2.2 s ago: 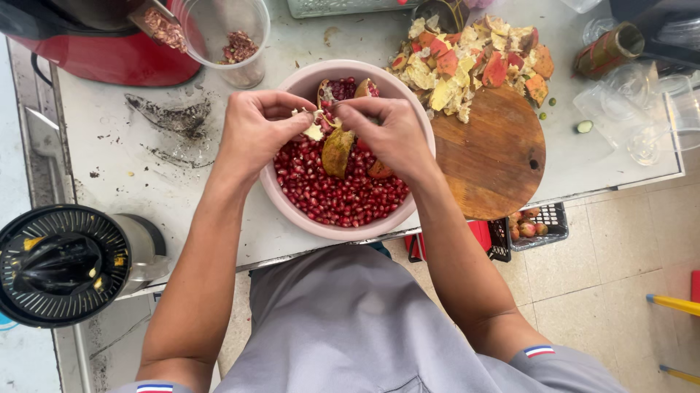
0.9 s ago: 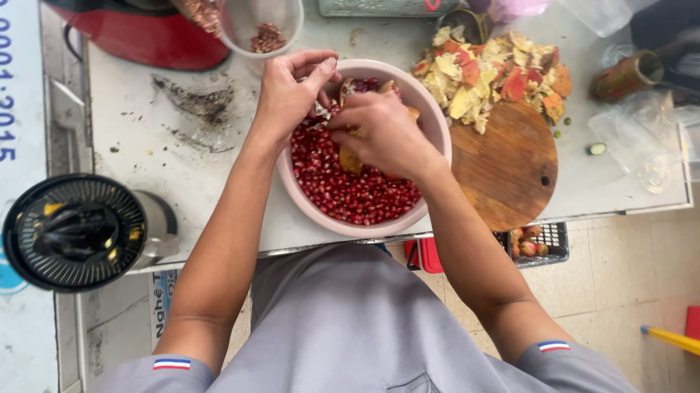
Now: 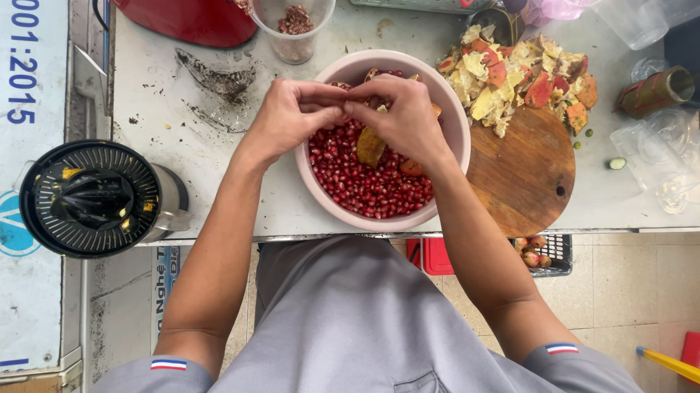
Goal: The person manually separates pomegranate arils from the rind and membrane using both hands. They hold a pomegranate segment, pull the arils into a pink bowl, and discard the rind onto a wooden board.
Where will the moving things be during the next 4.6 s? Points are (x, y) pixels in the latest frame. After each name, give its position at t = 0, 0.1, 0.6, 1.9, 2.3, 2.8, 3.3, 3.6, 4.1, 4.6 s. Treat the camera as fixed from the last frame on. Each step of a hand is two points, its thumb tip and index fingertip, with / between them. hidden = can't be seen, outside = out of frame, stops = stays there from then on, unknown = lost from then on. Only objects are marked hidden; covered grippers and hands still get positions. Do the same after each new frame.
left hand: (337, 110)/(343, 90) (345, 106)/(348, 90) (347, 104)/(349, 94) (343, 94)/(341, 64) (346, 91)/(344, 58) (309, 148)/(321, 143) (307, 141)/(311, 140) (305, 139)/(310, 141) (338, 109)/(342, 94) (347, 84)/(351, 76)
right hand: (348, 111)/(348, 96) (351, 100)/(352, 91) (356, 91)/(359, 86) (355, 96)/(352, 89) (356, 88)/(360, 80) (364, 91)/(364, 90) (374, 97)/(363, 92) (368, 102)/(353, 96) (364, 108)/(355, 101) (364, 95)/(367, 88)

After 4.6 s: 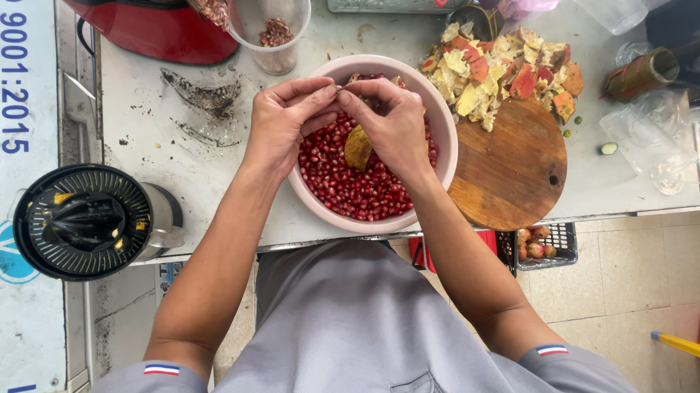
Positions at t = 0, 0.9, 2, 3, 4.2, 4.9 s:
red-skinned pomegranate segment: hidden hidden hidden (429, 127) (429, 127) (410, 112)
orange-skinned pomegranate segment: (402, 166) (402, 166) (402, 166) (402, 166) (402, 166) (416, 156)
left hand: (327, 89)/(331, 81) (321, 161)/(321, 152) (351, 97)/(345, 110) (401, 179)/(398, 181) (443, 83)/(448, 78) (403, 113)/(396, 93)
right hand: (344, 99)/(347, 92) (348, 99)/(345, 100) (366, 114)/(370, 97) (460, 120)/(450, 122) (477, 76)/(483, 75) (415, 150)/(432, 126)

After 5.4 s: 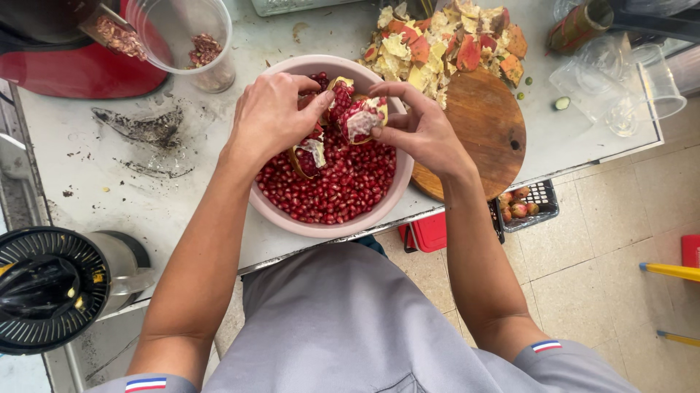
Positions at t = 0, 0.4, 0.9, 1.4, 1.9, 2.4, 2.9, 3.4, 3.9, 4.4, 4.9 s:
red-skinned pomegranate segment: (337, 104) (351, 97) (356, 89) (355, 98) (365, 88) (366, 92) (364, 86) (361, 87) (366, 80) (375, 94) (361, 106)
left hand: (328, 97)/(318, 88) (338, 72)/(336, 86) (341, 61)/(338, 83) (328, 57)/(345, 75) (349, 65)/(348, 74) (344, 93)/(350, 90) (344, 100)/(348, 93) (348, 109)/(349, 101) (344, 103)/(340, 101) (349, 113)/(341, 110) (341, 113)/(346, 87)
right hand: (373, 134)/(371, 94) (353, 120)/(366, 75) (371, 74)/(360, 90) (373, 66)/(361, 79) (367, 79)/(369, 58) (375, 72)/(363, 62) (366, 94)/(365, 68) (368, 90)/(361, 67) (358, 110)/(362, 68) (363, 115)/(369, 78) (363, 115)/(363, 98)

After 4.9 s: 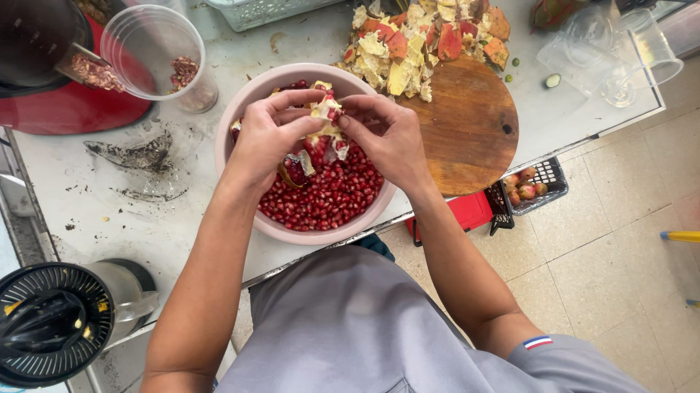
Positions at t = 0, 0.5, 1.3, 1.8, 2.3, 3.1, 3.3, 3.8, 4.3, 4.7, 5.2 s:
red-skinned pomegranate segment: (326, 115) (321, 114) (319, 112) (331, 118) (339, 128) (341, 136) (346, 140) hidden hidden hidden hidden
left hand: (319, 119)/(322, 93) (311, 96)/(318, 92) (298, 88)/(311, 89) (321, 104)/(325, 98) (312, 105)/(318, 89) (314, 105)/(325, 96) (314, 106)/(322, 98) (318, 115)/(323, 90) (348, 105)/(364, 84) (387, 71)/(383, 35) (354, 118)/(345, 104)
right hand: (342, 119)/(341, 102) (335, 126)/(338, 105) (333, 124)/(336, 102) (347, 120)/(347, 113) (346, 131)/(348, 118) (341, 140)/(345, 136) (346, 148)/(348, 135) (374, 135)/(360, 118) (372, 135)/(363, 119) (371, 136)/(373, 124) (362, 128)/(364, 112)

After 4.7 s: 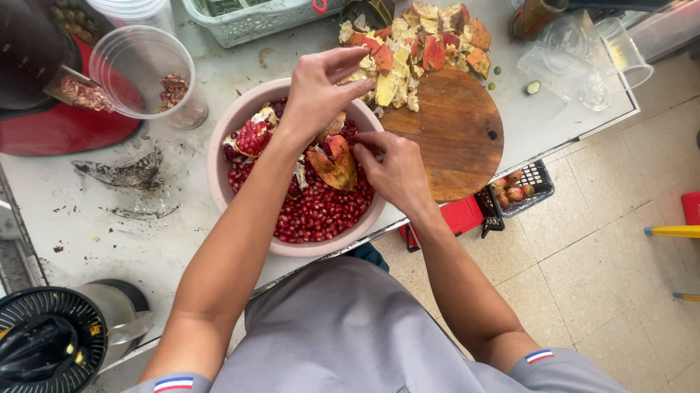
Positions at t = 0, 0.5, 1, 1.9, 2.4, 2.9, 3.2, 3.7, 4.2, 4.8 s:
small pith piece with arils: hidden (343, 126) (316, 141) (317, 131) (316, 125) (319, 129) (314, 127) (317, 130) (317, 151) hidden
left hand: (369, 81)/(364, 46) (337, 130)/(329, 116) (311, 127)/(312, 125) (299, 129)/(308, 124) (306, 130)/(311, 124) (305, 129)/(311, 124) (300, 129)/(306, 122) (306, 136)/(311, 127) (306, 145)/(310, 135) (309, 111)/(323, 97)
right hand: (356, 145)/(358, 133) (347, 138)/(348, 122) (323, 133)/(321, 111) (327, 122)/(325, 116) (322, 127)/(324, 113) (327, 124)/(322, 113) (322, 141)/(320, 116) (324, 145)/(324, 120) (339, 155)/(328, 132) (324, 157)/(319, 130)

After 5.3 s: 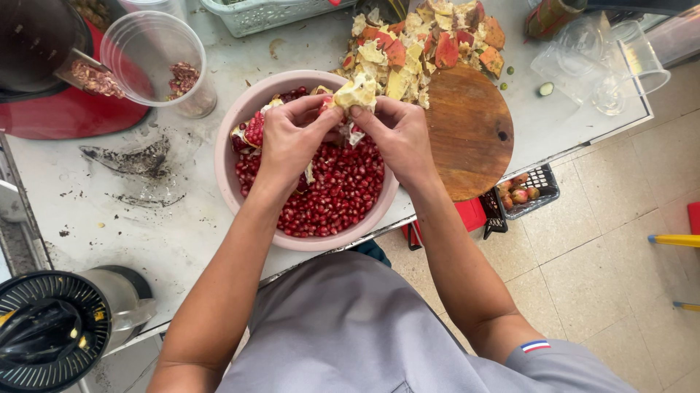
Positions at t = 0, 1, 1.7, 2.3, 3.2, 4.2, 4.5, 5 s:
aril cluster with pale membrane: (345, 98) (322, 122) (323, 130) (321, 128) (317, 127) (309, 121) (306, 123) (320, 125)
left hand: (338, 109)/(338, 96) (314, 105)/(327, 108) (327, 137)/(330, 118) (324, 135)/(326, 115) (320, 142)/(323, 114) (315, 132)/(311, 109) (298, 115)/(301, 107) (327, 129)/(325, 116)
right hand: (357, 111)/(351, 114) (338, 123)/(335, 109) (343, 114)/(332, 121) (349, 110)/(339, 122) (343, 124)/(336, 106) (343, 117)/(331, 106) (346, 123)/(335, 108) (343, 125)/(334, 114)

